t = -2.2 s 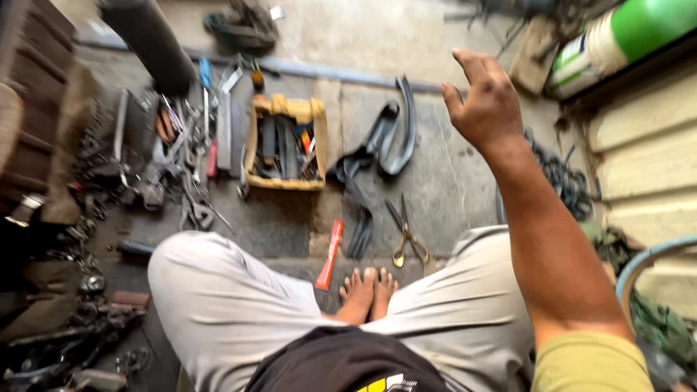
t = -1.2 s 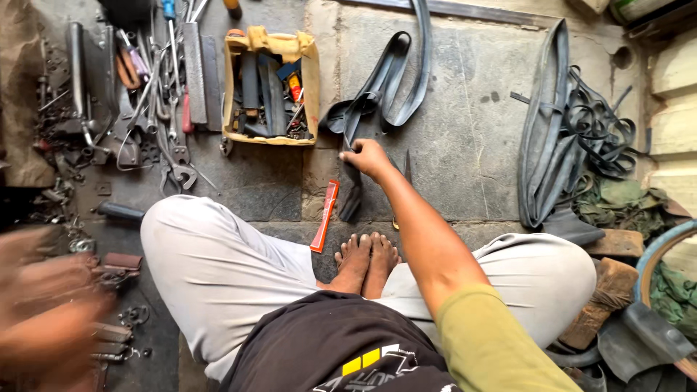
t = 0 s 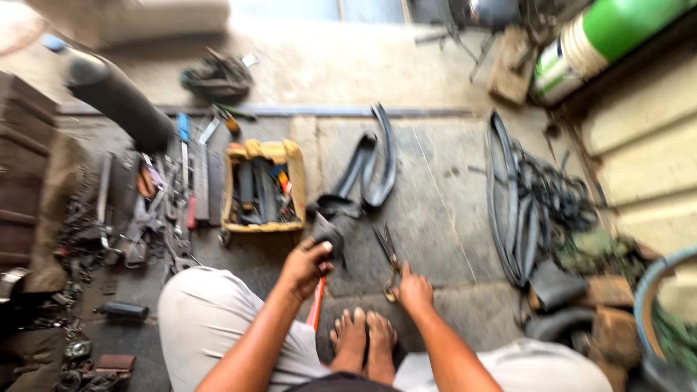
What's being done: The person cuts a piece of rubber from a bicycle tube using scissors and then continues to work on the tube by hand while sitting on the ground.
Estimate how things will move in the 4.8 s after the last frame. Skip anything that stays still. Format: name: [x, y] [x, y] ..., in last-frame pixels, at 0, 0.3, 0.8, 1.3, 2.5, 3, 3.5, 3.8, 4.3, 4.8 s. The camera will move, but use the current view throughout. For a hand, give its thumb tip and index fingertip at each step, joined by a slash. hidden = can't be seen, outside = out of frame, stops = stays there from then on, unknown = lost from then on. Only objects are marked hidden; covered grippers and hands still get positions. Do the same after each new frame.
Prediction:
black rubber bicycle inner tube: [346, 187] [337, 193] [338, 193] [340, 199] [337, 204] [336, 202] [341, 195] [338, 194] [345, 189] [344, 190]
scissors with brass handles: [393, 261] [393, 264] [409, 219] [408, 239] [350, 278] [347, 282] [351, 277] [354, 276] stops
left hand: [328, 245]/[328, 236] [331, 243]/[333, 236] [283, 225]/[286, 222] [275, 197]/[274, 191] [306, 203]/[306, 183] [314, 206]/[307, 182] [336, 232]/[339, 212] [334, 223]/[338, 206] [344, 225]/[346, 195] [339, 224]/[343, 198]
right hand: [395, 288]/[408, 261] [400, 284]/[409, 269] [395, 249]/[404, 236] [404, 257]/[386, 250] [349, 311]/[344, 292] [341, 312]/[343, 293] [338, 302]/[348, 286] [339, 305]/[350, 290] [345, 303]/[358, 287] [345, 303]/[359, 293]

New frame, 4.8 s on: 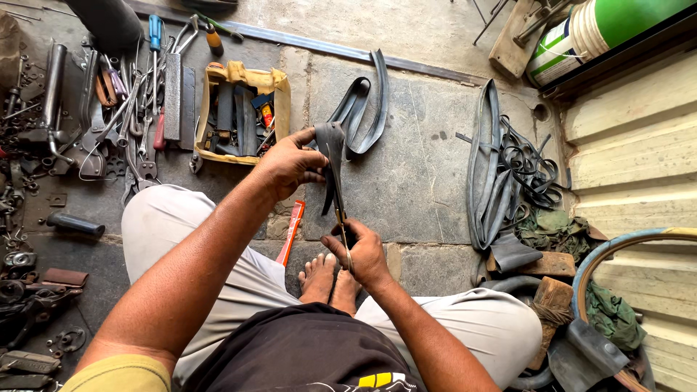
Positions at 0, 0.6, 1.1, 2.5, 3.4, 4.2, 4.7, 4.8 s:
black rubber bicycle inner tube: [338, 120] [335, 123] [334, 129] [333, 127] [331, 129] [328, 134] stops
left hand: [326, 161]/[332, 135] [330, 167]/[337, 142] [330, 169]/[338, 146] [325, 165]/[332, 145] [325, 180]/[333, 157] [318, 167]/[324, 156] stops

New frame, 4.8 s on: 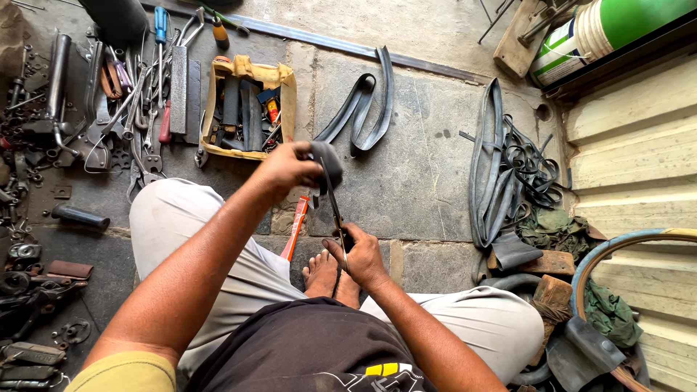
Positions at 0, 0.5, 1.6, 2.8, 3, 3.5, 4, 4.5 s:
black rubber bicycle inner tube: [330, 131] [332, 130] [334, 135] [315, 146] [316, 143] [315, 146] [323, 140] [327, 140]
scissors with brass handles: [338, 218] [337, 218] [339, 237] [336, 163] [318, 189] [326, 183] [326, 189] [337, 182]
left hand: [321, 169]/[327, 157] [320, 163]/[326, 155] [308, 172]/[312, 153] [297, 208]/[307, 197] [306, 208]/[314, 196] [315, 215]/[320, 208] [319, 221]/[322, 211] [307, 215]/[308, 202]
right hand: [324, 243]/[338, 233] [324, 243]/[338, 234] [331, 261]/[344, 248] [330, 192]/[341, 180] [311, 209]/[323, 191] [319, 209]/[327, 195] [321, 214]/[328, 199] [329, 209]/[336, 197]

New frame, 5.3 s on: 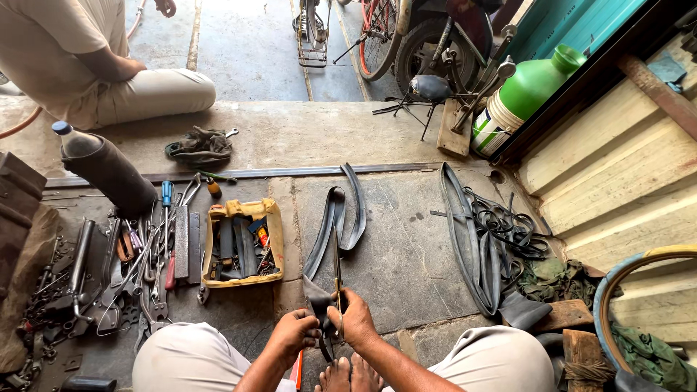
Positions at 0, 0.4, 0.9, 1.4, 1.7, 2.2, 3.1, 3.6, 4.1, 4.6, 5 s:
black rubber bicycle inner tube: [314, 261] [315, 262] [317, 264] [318, 256] [316, 260] [317, 262] [320, 259] [318, 259] [331, 283] [319, 257] [320, 256]
scissors with brass handles: [339, 281] [340, 278] [346, 272] [339, 276] [344, 272] [342, 271] [342, 269] [343, 269] [349, 266] [343, 266] [343, 265]
left hand: [317, 319]/[316, 320] [303, 315]/[307, 313] [330, 243]/[297, 192] [297, 292]/[296, 288] [308, 223]/[310, 221] [319, 136]/[317, 129] [334, 201]/[282, 161] [304, 258]/[278, 238] [369, 219]/[369, 195] [310, 223]/[309, 197] [256, 247]/[230, 216]
right hand: [329, 309]/[335, 299] [331, 304]/[337, 294] [334, 298]/[340, 288] [330, 298]/[334, 288] [334, 298]/[337, 287] [333, 298]/[338, 286] [332, 295]/[336, 285] [332, 295]/[336, 285] [336, 292]/[340, 283] [333, 292]/[337, 282] [331, 290]/[336, 278]

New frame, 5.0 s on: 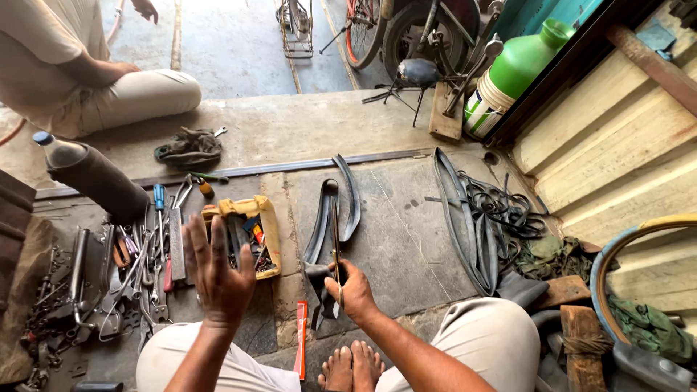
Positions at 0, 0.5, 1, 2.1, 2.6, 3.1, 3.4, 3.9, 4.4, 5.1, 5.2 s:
black rubber bicycle inner tube: [314, 249] [312, 251] [314, 251] [318, 231] [308, 232] [314, 238] [316, 240] [311, 239] [315, 249] stops
scissors with brass handles: [337, 257] [336, 258] [336, 257] [347, 272] [339, 312] [340, 303] [341, 306] [341, 307] stops
left hand: [246, 244]/[215, 215] [303, 194]/[277, 151] [297, 288]/[285, 280] [302, 269]/[300, 252] [306, 256]/[301, 231] [319, 270]/[316, 243] [318, 266]/[320, 251] [316, 267]/[316, 243] [319, 267]/[322, 254] [322, 276]/[324, 257] [322, 276]/[324, 259]
right hand: [326, 282]/[331, 270] [325, 283]/[329, 273] [324, 283]/[328, 272] [342, 302]/[351, 283] [336, 345]/[340, 335] [335, 337]/[339, 325] [332, 337]/[341, 323] [332, 340]/[341, 325] [335, 340]/[344, 330] [338, 340]/[348, 327] [341, 340]/[351, 328]

